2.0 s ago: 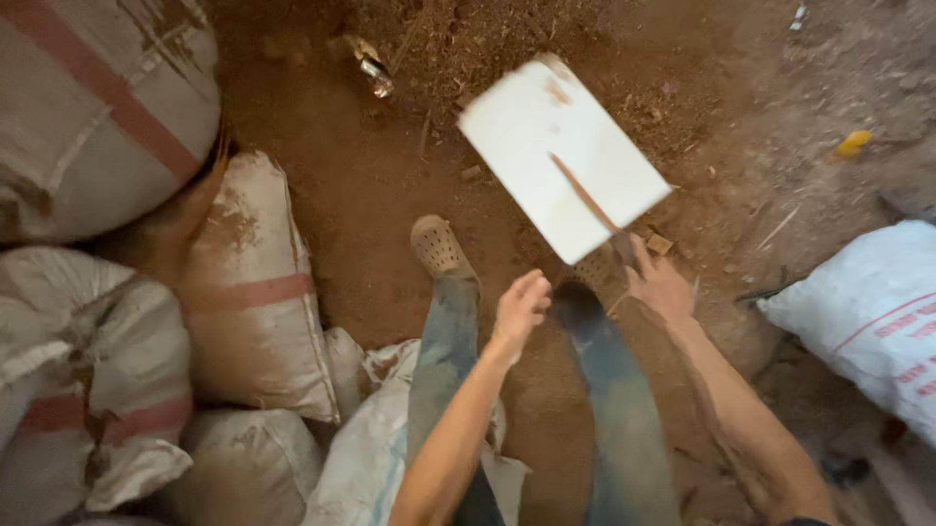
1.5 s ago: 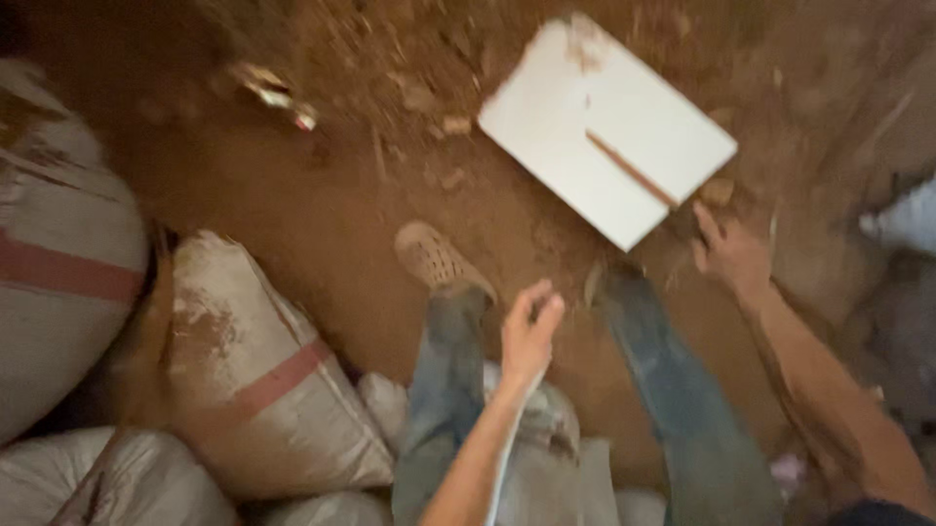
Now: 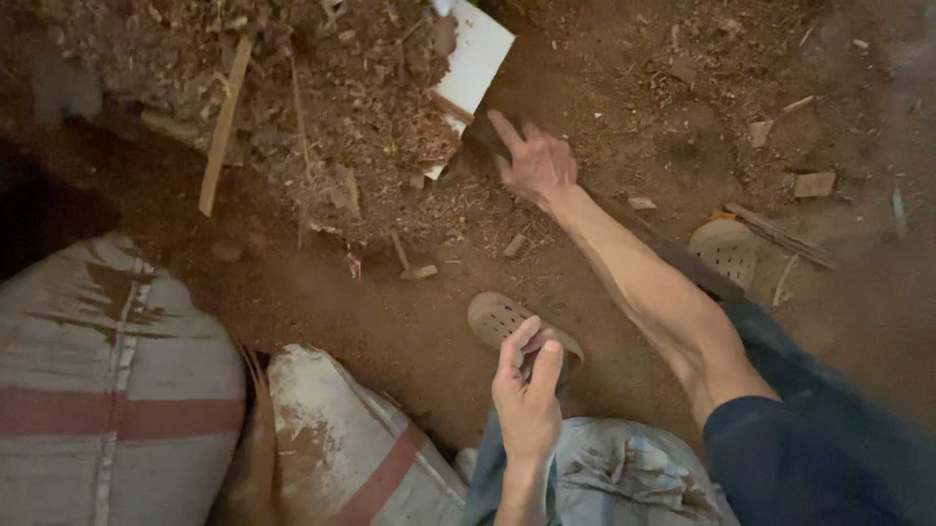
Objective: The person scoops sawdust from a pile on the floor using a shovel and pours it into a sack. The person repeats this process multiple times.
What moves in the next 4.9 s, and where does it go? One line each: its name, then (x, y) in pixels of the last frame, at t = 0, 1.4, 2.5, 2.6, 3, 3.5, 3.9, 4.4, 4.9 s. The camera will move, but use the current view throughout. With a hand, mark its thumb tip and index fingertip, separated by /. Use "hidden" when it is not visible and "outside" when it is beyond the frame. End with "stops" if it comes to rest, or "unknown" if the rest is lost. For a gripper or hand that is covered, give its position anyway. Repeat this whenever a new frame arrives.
shovel with white blade and wooden handle: (465, 91) (610, 204) outside outside outside outside outside outside (586, 272)
open white woven sack: (622, 475) (622, 475) outside outside outside outside outside (592, 459) (592, 459)
left hand: (551, 343)/(539, 320) outside outside outside outside outside outside outside outside/(637, 516)
right hand: (500, 156)/(497, 111) (676, 271)/(668, 236) outside outside outside outside outside outside/(818, 515) (670, 324)/(689, 286)

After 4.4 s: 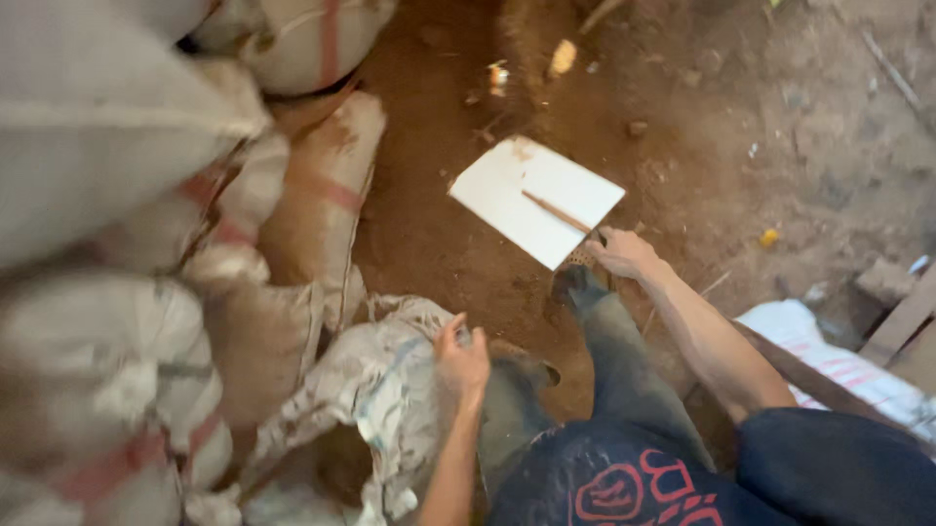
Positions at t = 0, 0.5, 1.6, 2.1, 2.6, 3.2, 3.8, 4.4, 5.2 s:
shovel with white blade and wooden handle: (553, 210) (573, 175) (518, 112) (519, 104) (503, 59) (535, 87) (562, 188) (443, 307) (332, 454)
open white woven sack: (358, 409) (358, 409) (358, 409) (358, 409) (358, 409) (358, 409) (358, 409) (419, 413) (424, 406)
left hand: (475, 330)/(462, 318) (542, 230)/(541, 219) (498, 164)/(495, 156) (496, 129)/(492, 125) (489, 117)/(482, 113) (454, 157)/(447, 148) (410, 403)/(389, 402) outside outside
right hand: (589, 245)/(604, 231) (583, 211)/(595, 213) (513, 135)/(522, 138) (503, 112)/(514, 115) (493, 77)/(508, 65) (528, 123)/(537, 122) (586, 211)/(597, 196) (484, 305)/(484, 278) (336, 448)/(319, 428)

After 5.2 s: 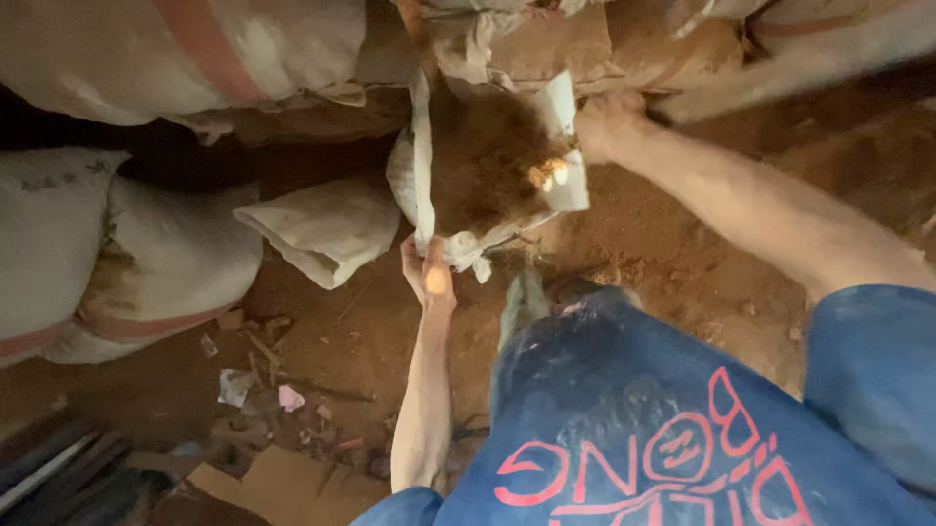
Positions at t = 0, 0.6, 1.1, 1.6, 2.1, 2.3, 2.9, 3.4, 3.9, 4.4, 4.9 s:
shovel with white blade and wooden handle: (563, 146) (675, 113) (817, 231) (810, 276) (798, 225) (784, 220) (756, 222) (780, 216) (852, 206) (852, 215) (897, 235)
open white woven sack: (453, 205) (466, 183) (446, 113) stops
left hand: (441, 236)/(429, 232) (454, 201)/(419, 193) (700, 178)/(695, 139) (839, 257)/(849, 242) (778, 209)/(782, 204) (778, 183)/(778, 176) (817, 198)/(813, 189) (828, 194)/(823, 187) (816, 180)/(816, 170) (823, 182)/(830, 174) (832, 186)/(838, 177)
right hand: (587, 150)/(591, 125) (735, 147)/(758, 148) (797, 265)/(783, 272) (791, 286)/(772, 295) (778, 229)/(761, 234) (764, 220)/(745, 227) (741, 223)/(731, 233) (766, 212)/(753, 222) (854, 195)/(845, 204) (848, 204)/(844, 214) (880, 223)/(891, 230)

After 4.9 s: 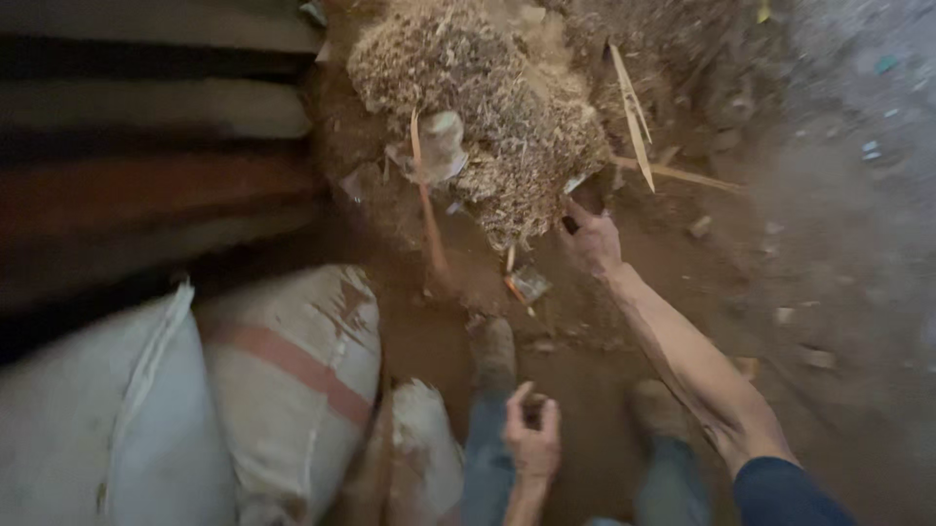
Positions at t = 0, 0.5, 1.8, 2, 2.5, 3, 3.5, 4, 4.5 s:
shovel with white blade and wooden handle: (563, 187) (621, 425) outside outside outside outside (728, 455) (650, 299) (608, 232)
left hand: (549, 399)/(530, 381) outside outside outside outside outside outside (675, 470)/(663, 448) (636, 413)/(624, 393)
right hand: (554, 225)/(559, 199) (663, 476)/(663, 456) outside outside outside outside (783, 519)/(789, 493) (664, 351)/(671, 355) (611, 280)/(622, 274)

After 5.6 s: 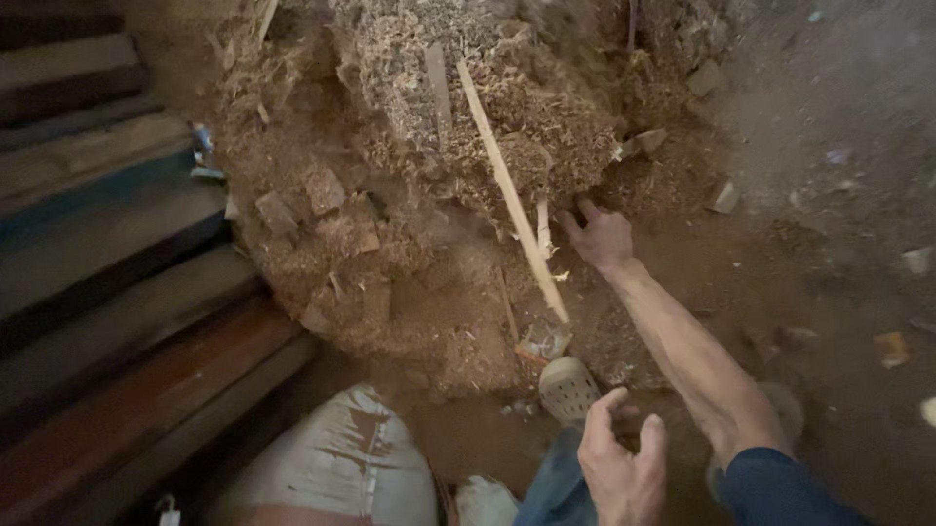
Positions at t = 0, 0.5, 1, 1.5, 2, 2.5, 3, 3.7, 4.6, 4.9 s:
shovel with white blade and wooden handle: (556, 175) (578, 264) (677, 414) outside outside outside outside outside (654, 38) outside
left hand: (648, 419)/(621, 395) outside outside outside outside outside outside outside outside unknown
right hand: (563, 217)/(578, 207) (616, 320)/(624, 283) (799, 460)/(782, 394) outside outside outside outside outside (784, 207)/(740, 157) outside

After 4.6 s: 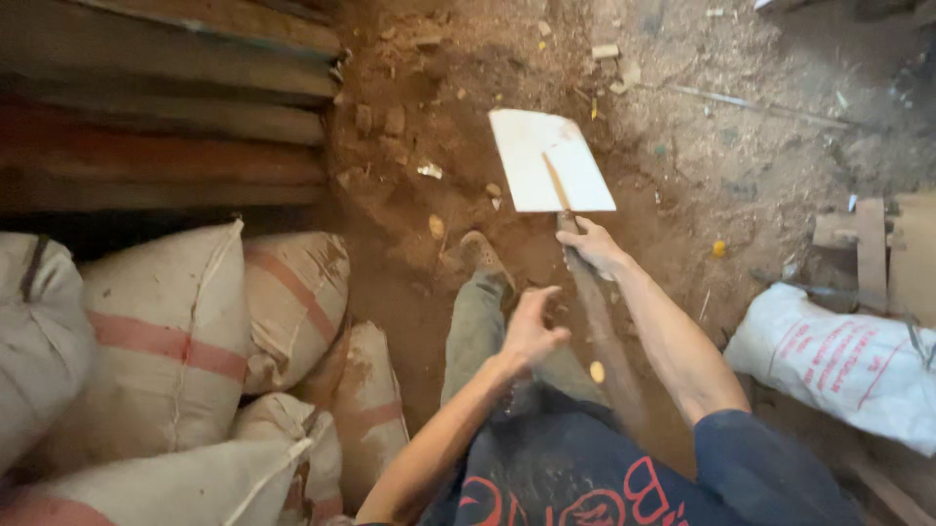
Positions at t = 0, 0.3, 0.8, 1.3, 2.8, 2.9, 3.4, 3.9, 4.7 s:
shovel with white blade and wooden handle: (557, 187) (545, 119) outside (455, 126) (478, 3) outside (457, 69) (569, 53) (549, 133)
left hand: (565, 331)/(558, 289) (550, 242)/(525, 212) (454, 89)/(462, 93) (446, 280)/(439, 275) (418, 123)/(425, 136) (446, 77)/(444, 86) (390, 100)/(393, 124) (515, 97)/(521, 121) (468, 190)/(475, 214)
right hand: (561, 235)/(562, 224) (542, 153)/(541, 148) (486, 42)/(499, 39) (436, 163)/(456, 157) (490, 69)/(501, 50) (521, 46)/(536, 51) (448, 133)/(458, 143) (573, 94)/(578, 102) (548, 174)/(561, 178)

